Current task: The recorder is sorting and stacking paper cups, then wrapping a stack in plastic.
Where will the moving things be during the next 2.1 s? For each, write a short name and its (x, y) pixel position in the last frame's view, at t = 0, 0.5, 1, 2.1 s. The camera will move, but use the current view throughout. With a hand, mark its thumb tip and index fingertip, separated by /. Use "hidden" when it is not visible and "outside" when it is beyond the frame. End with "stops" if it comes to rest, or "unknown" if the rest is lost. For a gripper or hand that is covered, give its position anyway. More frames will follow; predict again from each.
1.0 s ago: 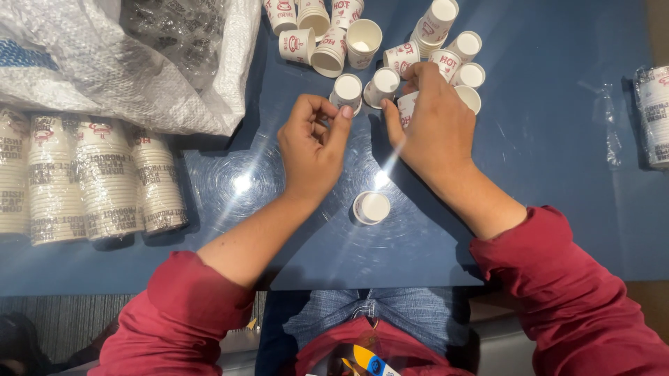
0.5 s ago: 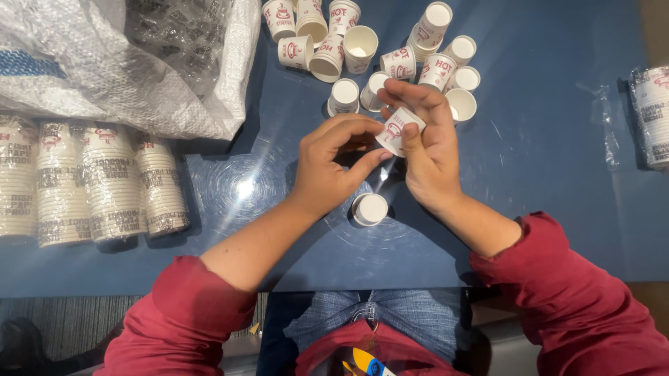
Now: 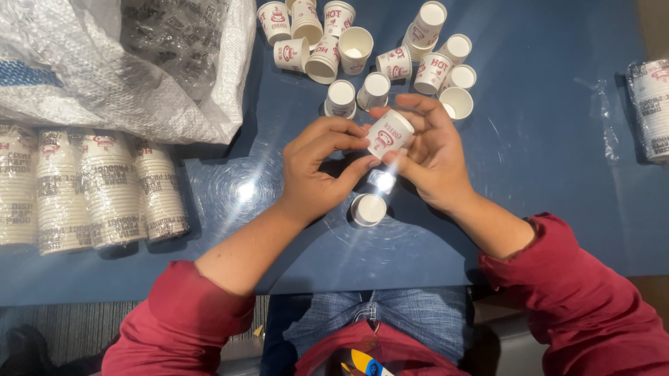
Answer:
white paper cup with red print: (390, 135) (382, 154) (378, 169) (379, 170)
left hand: (376, 159)/(363, 144) (376, 170)/(366, 140) (385, 192)/(371, 141) (389, 200)/(374, 157)
right hand: (387, 154)/(398, 100) (394, 171)/(390, 127) (396, 181)/(402, 150) (391, 197)/(395, 149)

